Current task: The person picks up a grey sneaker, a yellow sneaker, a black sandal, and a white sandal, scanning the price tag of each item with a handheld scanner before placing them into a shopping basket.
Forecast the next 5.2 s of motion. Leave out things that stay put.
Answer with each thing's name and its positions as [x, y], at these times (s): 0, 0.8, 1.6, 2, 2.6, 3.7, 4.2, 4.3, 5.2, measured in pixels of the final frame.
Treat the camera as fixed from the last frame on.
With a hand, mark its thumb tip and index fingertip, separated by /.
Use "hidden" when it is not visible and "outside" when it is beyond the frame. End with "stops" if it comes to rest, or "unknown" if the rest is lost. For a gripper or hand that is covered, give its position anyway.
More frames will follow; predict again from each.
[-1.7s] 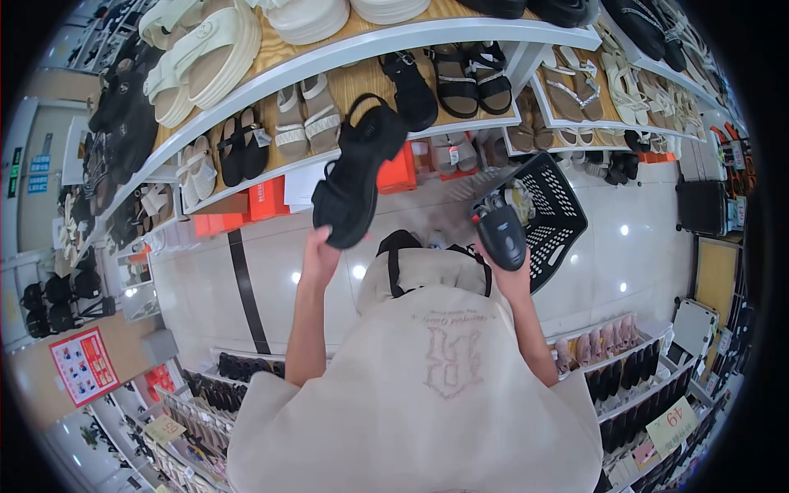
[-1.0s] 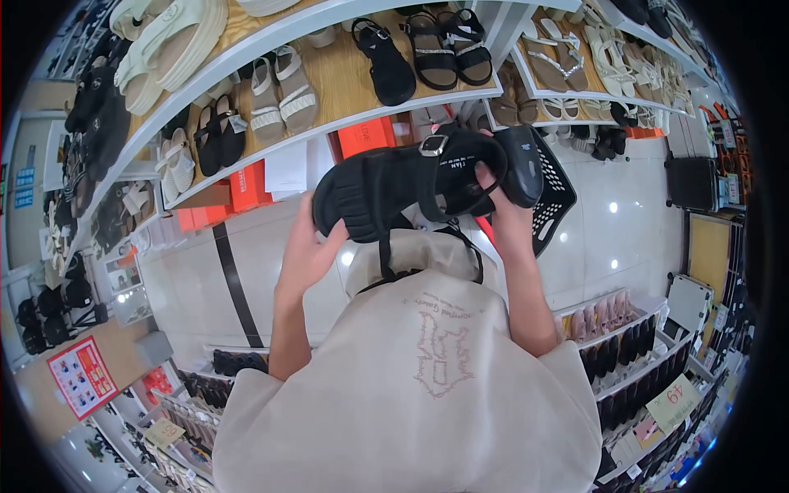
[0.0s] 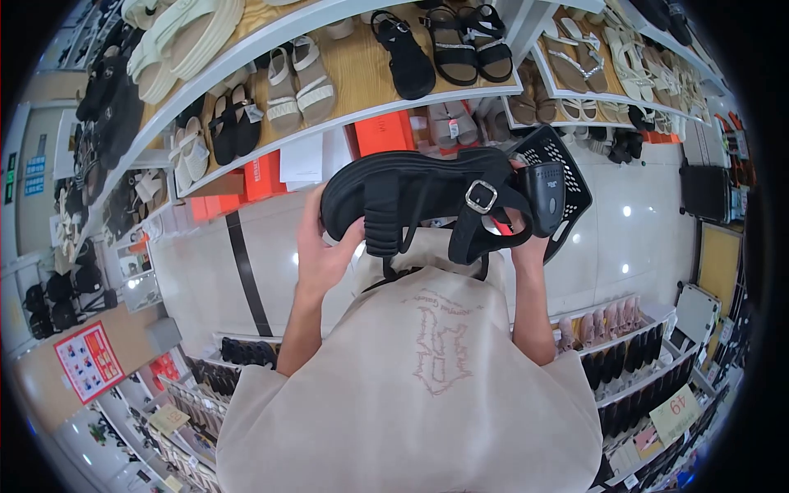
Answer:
black buckled sandal: [423, 197] [436, 211] [434, 210] [444, 201] [420, 161] [357, 83] stops
black buckled sandal: [406, 58] [406, 58] [406, 58] [406, 58] [406, 58] [406, 58] [414, 69] [418, 78] [439, 161]
black handheld barcode scanner: [545, 197] [554, 254] [555, 202] [565, 191] [548, 156] [504, 182] [499, 199] [500, 200] [517, 220]
left hand: [362, 220]/[337, 179] [362, 217]/[346, 199] [363, 224]/[346, 156] [346, 191]/[363, 180] [359, 211]/[379, 197] [409, 83]/[422, 104] [415, 103]/[428, 120] [420, 112]/[432, 129] [439, 246]/[430, 206]
right hand: [500, 198]/[514, 166] [496, 238]/[539, 181] [517, 219]/[534, 192] [544, 206]/[542, 181] [525, 162]/[522, 151] [474, 200]/[480, 183] [468, 217]/[477, 199] [469, 217]/[478, 206] [478, 234]/[502, 186]

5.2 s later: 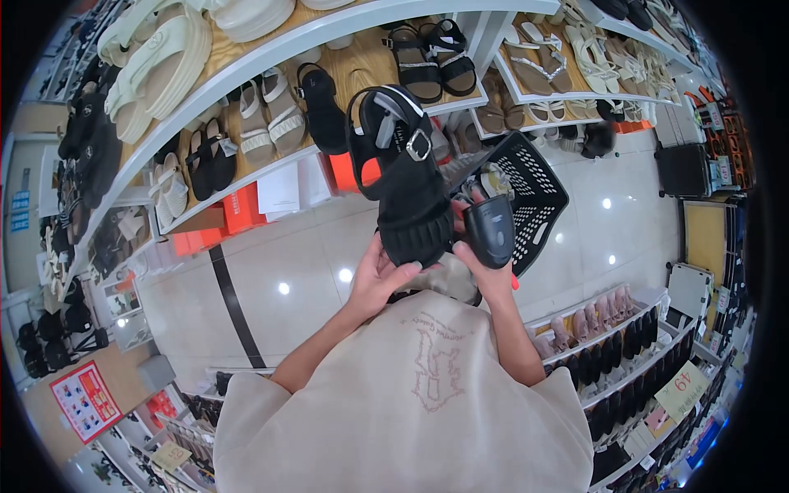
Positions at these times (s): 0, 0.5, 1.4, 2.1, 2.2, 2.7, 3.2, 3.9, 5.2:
black buckled sandal: [406, 182] [441, 192] [418, 209] [428, 179] [426, 176] [459, 167] [495, 162] [516, 188] [486, 146]
black handheld barcode scanner: [489, 230] [505, 256] [491, 251] [508, 224] [506, 230] [528, 222] [467, 294] [462, 318] [459, 293]
left hand: [415, 265]/[404, 227] [438, 293]/[419, 242] [426, 279]/[391, 199] [437, 248]/[396, 176] [438, 244]/[396, 174] [452, 254]/[410, 177] [504, 226]/[485, 163] [503, 236]/[485, 182] [488, 191]/[467, 151]
right hand: [451, 248]/[472, 199] [461, 266]/[484, 220] [453, 263]/[468, 221] [467, 232]/[486, 202] [464, 230]/[491, 194] [497, 231]/[495, 209] [493, 230]/[487, 244] [490, 248]/[486, 266] [478, 224]/[475, 238]

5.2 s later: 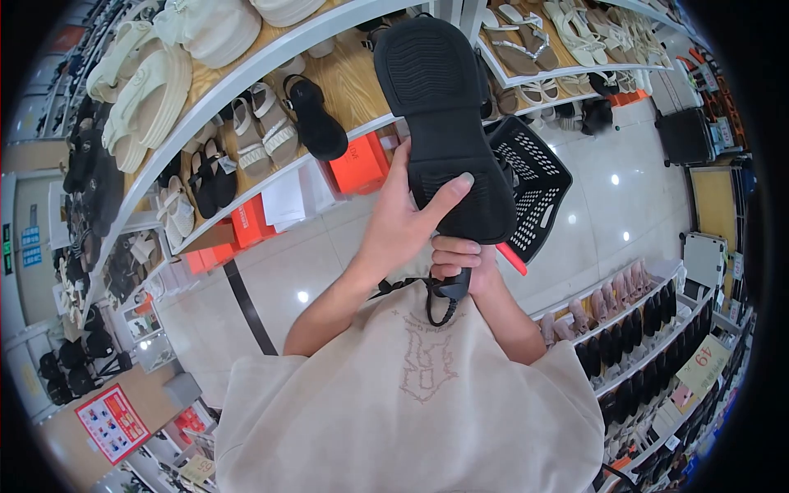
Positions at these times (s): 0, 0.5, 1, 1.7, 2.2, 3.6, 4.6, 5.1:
black buckled sandal: [444, 133] [447, 132] [471, 143] [494, 150] [494, 146] [484, 159] [368, 184] [366, 206]
black handheld barcode scanner: [454, 283] [467, 255] [489, 273] [500, 273] [502, 271] [492, 282] [488, 242] [468, 252]
left hand: [464, 178]/[442, 141] [443, 173]/[421, 134] [432, 162]/[416, 103] [448, 158]/[440, 106] [452, 151]/[442, 101] [453, 166]/[436, 117] [296, 150]/[374, 105] [333, 166]/[365, 170]
right hand: [467, 213]/[463, 227] [478, 189]/[472, 203] [499, 203]/[495, 221] [512, 205]/[508, 223] [514, 203]/[510, 220] [506, 216]/[497, 231] [449, 274]/[448, 215] [471, 270]/[471, 236]

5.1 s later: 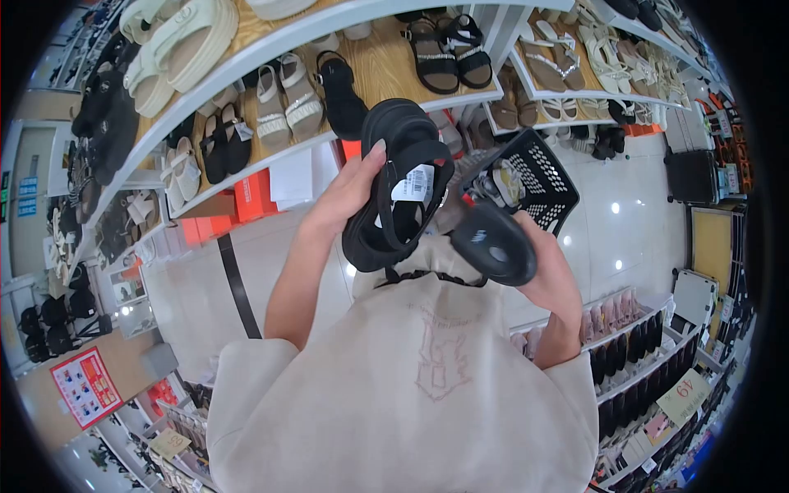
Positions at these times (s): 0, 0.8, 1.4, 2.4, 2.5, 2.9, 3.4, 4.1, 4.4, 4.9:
black buckled sandal: [341, 97] [341, 97] [341, 97] [341, 97] [305, 33] [349, 65] [564, 168] [523, 199] [496, 203] [486, 207]
black buckled sandal: [397, 185] [394, 216] [397, 144] [387, 101] [390, 103] [381, 98] [449, 120] [511, 190] [493, 197] [494, 198]
black handheld barcode scanner: [494, 244] [480, 257] [465, 165] [424, 96] [438, 106] [502, 225] [561, 268] [597, 315] [571, 327] [592, 307]
left hand: [373, 139]/[400, 150] [395, 175]/[404, 191] [375, 106]/[417, 101] [359, 90]/[358, 67] [367, 85]/[363, 72] [366, 72]/[356, 77] [461, 105]/[453, 119] [531, 195]/[524, 197] [507, 202]/[496, 197] [519, 213]/[516, 214]
right hand: [495, 262]/[498, 228] [485, 270]/[493, 248] [443, 186]/[446, 181] [407, 105]/[414, 111] [422, 117]/[426, 120] [479, 230]/[480, 233] [550, 280]/[552, 272] [589, 312]/[588, 313] [562, 324]/[561, 328] [583, 305]/[582, 307]

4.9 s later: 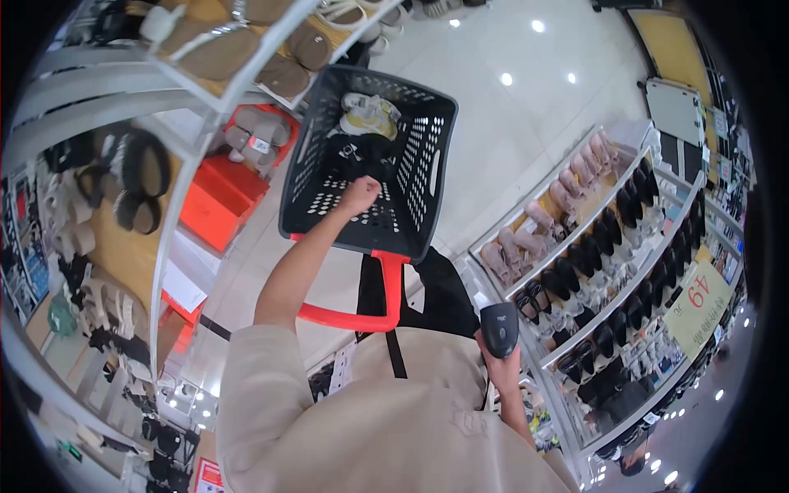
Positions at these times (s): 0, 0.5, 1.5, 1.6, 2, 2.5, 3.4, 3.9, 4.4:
black handheld barcode scanner: [498, 329] [540, 311] [687, 182] [690, 145] hidden hidden hidden hidden hidden
left hand: [377, 187]/[376, 187] [433, 264]/[432, 257] [656, 148]/[648, 138] [639, 80]/[629, 67] unknown
right hand: [479, 338]/[483, 332] [538, 329]/[538, 310] [679, 204]/[674, 193] [684, 168]/[677, 158] unknown

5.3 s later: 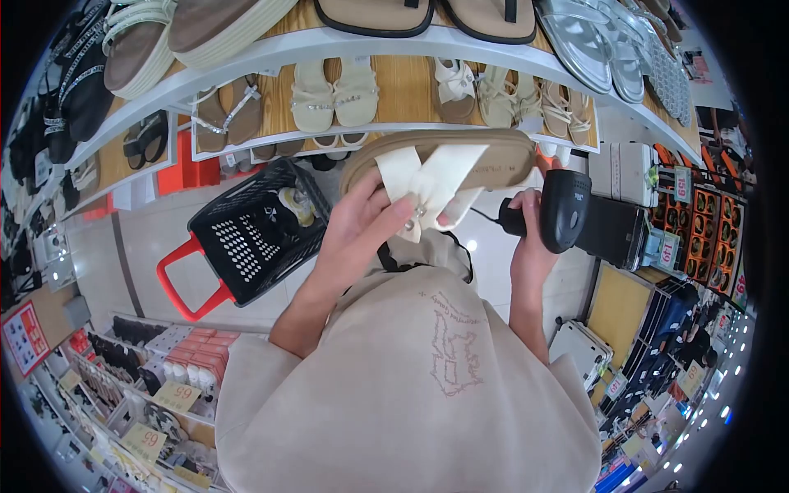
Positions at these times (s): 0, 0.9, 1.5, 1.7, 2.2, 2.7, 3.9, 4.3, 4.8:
black handheld barcode scanner: [563, 210] [499, 192] [507, 211] [506, 205] [482, 195] [489, 209] [467, 195] [487, 207] [484, 225]
white bow sandal with tan sole: [434, 175] [425, 174] [423, 191] [424, 191] [411, 198] [425, 199] [419, 171] [401, 103] [415, 91]
left hand: [410, 203]/[414, 169] [436, 204]/[426, 183] [458, 250]/[435, 217] [455, 254]/[431, 207] [425, 220]/[418, 189] [394, 214]/[415, 189] [405, 219]/[407, 179] [406, 120]/[403, 109] [424, 123]/[420, 124]
right hand: [525, 193]/[540, 178] [456, 206]/[465, 182] [462, 228]/[467, 204] [462, 223]/[467, 200] [446, 209]/[448, 195] [451, 218]/[457, 199] [445, 211]/[455, 182] [461, 220]/[469, 206] [462, 233]/[466, 222]

